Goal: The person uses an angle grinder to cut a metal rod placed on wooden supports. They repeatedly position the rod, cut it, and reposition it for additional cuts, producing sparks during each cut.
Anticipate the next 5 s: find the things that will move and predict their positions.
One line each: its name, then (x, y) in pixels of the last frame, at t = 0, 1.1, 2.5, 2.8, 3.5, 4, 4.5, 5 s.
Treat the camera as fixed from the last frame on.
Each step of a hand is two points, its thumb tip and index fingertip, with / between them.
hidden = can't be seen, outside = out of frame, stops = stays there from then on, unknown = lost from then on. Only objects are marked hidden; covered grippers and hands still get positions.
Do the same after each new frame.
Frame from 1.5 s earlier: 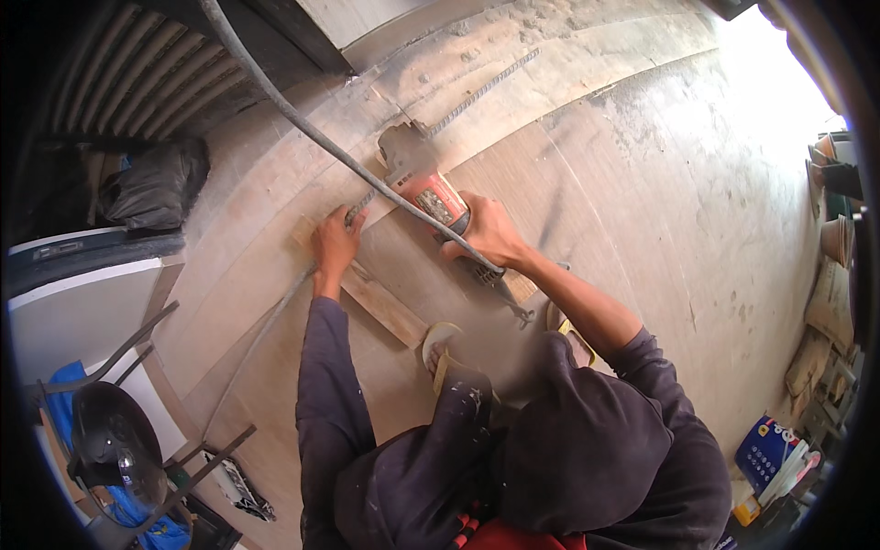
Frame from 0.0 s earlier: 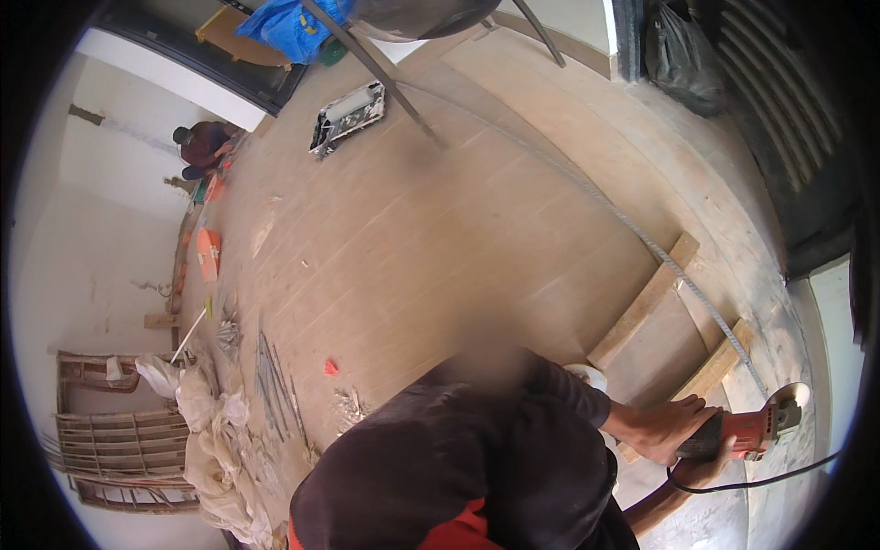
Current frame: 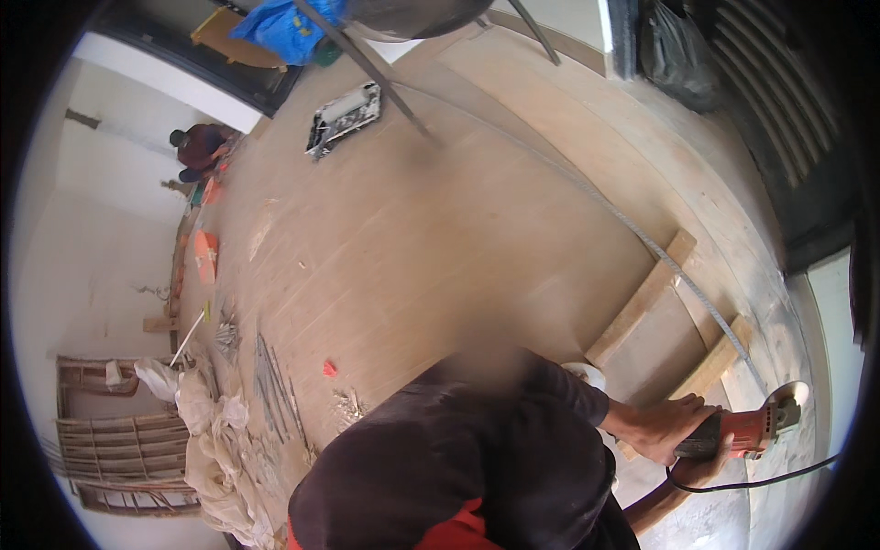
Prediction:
red angle grinder: (740, 432) (702, 470) (733, 481) (746, 441) (763, 382) (756, 237) (716, 188) (757, 293)
left hand: (669, 460)/(713, 406) (640, 490)/(666, 452) (741, 439)/(725, 442) (702, 480)/(746, 441) (707, 440)/(747, 407) (713, 292)/(779, 220) (673, 237)/(740, 168) (712, 382)/(756, 331)
right hand: (732, 438)/(726, 413) (689, 468)/(682, 462) (730, 497)/(728, 463) (740, 443)/(738, 422) (758, 422)/(759, 418) (783, 511)/(782, 510) (773, 418)/(779, 417) (665, 404)/(748, 365)

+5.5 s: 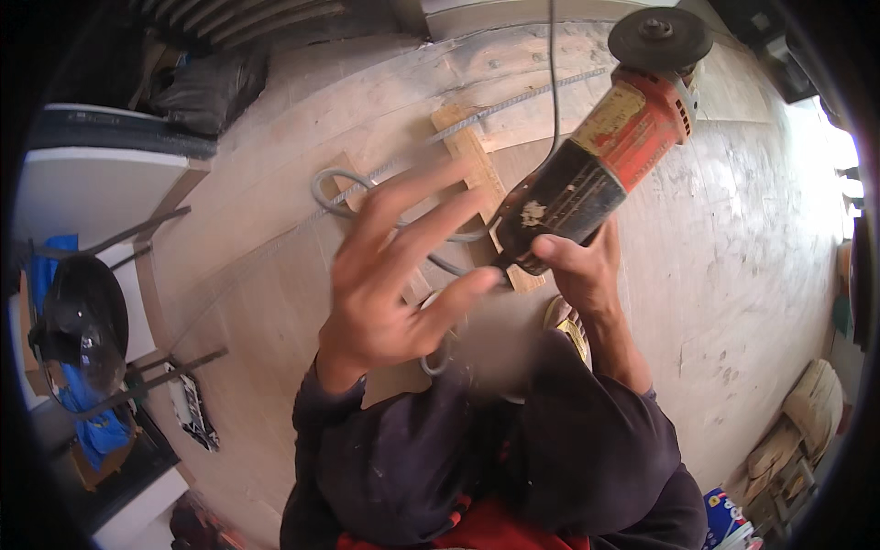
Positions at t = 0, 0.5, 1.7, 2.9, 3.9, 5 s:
red angle grinder: (605, 148) (662, 179) (807, 185) (696, 169) (655, 142) (645, 141)
long ribbed metal rod: (325, 208) (325, 208) (325, 208) (325, 208) (325, 208) (362, 195)
left hand: (497, 266)/(479, 180) (494, 284)/(491, 267) (319, 166)/(345, 178) (667, 294)/(668, 151) (439, 233)/(461, 217) (394, 183)/(393, 176)
right hand: (530, 242)/(550, 173) (591, 249)/(599, 200) (809, 210)/(790, 160) (652, 282)/(623, 159) (638, 151)/(638, 148) (627, 159)/(638, 159)

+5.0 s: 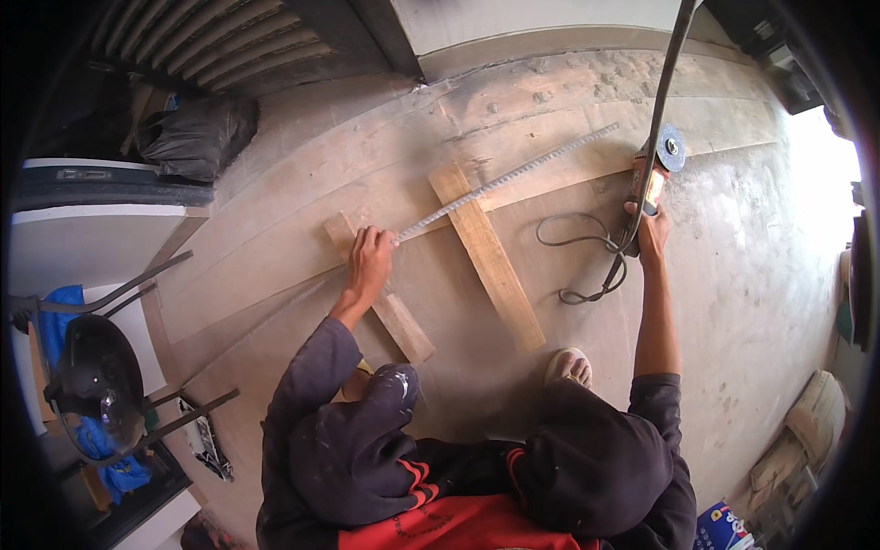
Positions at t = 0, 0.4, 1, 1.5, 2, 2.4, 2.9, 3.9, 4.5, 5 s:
long ribbed metal rod: (360, 254) (359, 259) (366, 258) (389, 260) (397, 264) (398, 270) (401, 264) (385, 257) (390, 241) (359, 252)
left hand: (392, 242)/(391, 235) (400, 248)/(392, 241) (415, 233)/(400, 238) (422, 248)/(406, 253) (433, 235)/(417, 244) (426, 242)/(408, 252) (428, 232)/(410, 255) (414, 240)/(398, 250) (417, 232)/(402, 235) (363, 270)/(363, 248)
right hand: (630, 206)/(641, 202) (630, 206)/(641, 201) (490, 263)/(499, 243) (547, 120)/(561, 102) (611, 120)/(609, 135) (610, 134)/(604, 140) (606, 133)/(605, 145) (554, 127)/(553, 117) (486, 249)/(493, 239) (692, 227)/(706, 221)

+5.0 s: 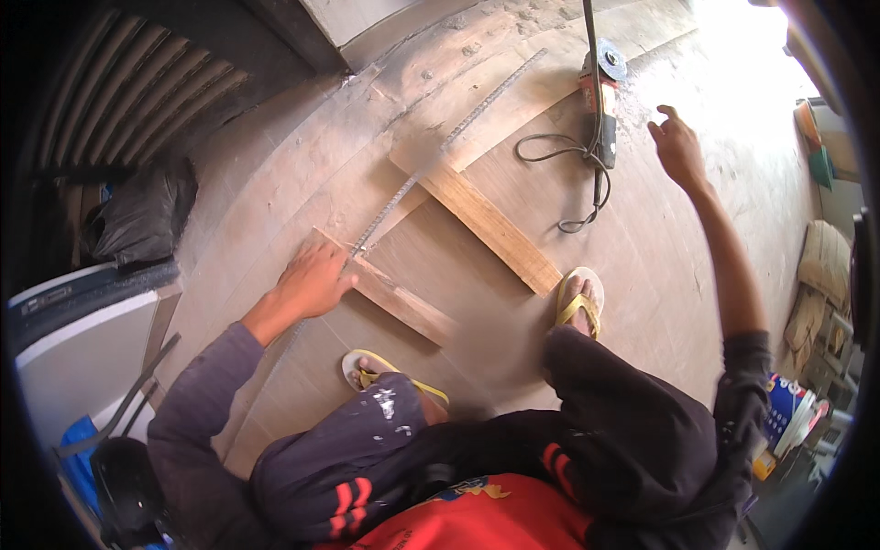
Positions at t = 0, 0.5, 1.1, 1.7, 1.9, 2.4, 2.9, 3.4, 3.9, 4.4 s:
red angle grinder: (601, 99) (599, 110) (580, 122) (591, 157) (606, 162) (601, 173) (534, 149) (450, 180) (444, 200) (444, 199)
left hand: (355, 279)/(345, 259) (461, 196)/(453, 191) (610, 233)/(570, 188) (603, 255)/(580, 213) (607, 264)/(570, 226) (610, 272)/(572, 225) (554, 245)/(542, 225) (369, 234)/(359, 227) stops
right hand: (649, 122)/(659, 112) (588, 110)/(593, 113) (614, 128)/(552, 124) (625, 149)/(564, 153) (641, 157)/(581, 146) (634, 160)/(581, 159) (549, 204)/(513, 179) (478, 222)/(475, 180) (471, 244)/(468, 197) (467, 243)/(470, 202)

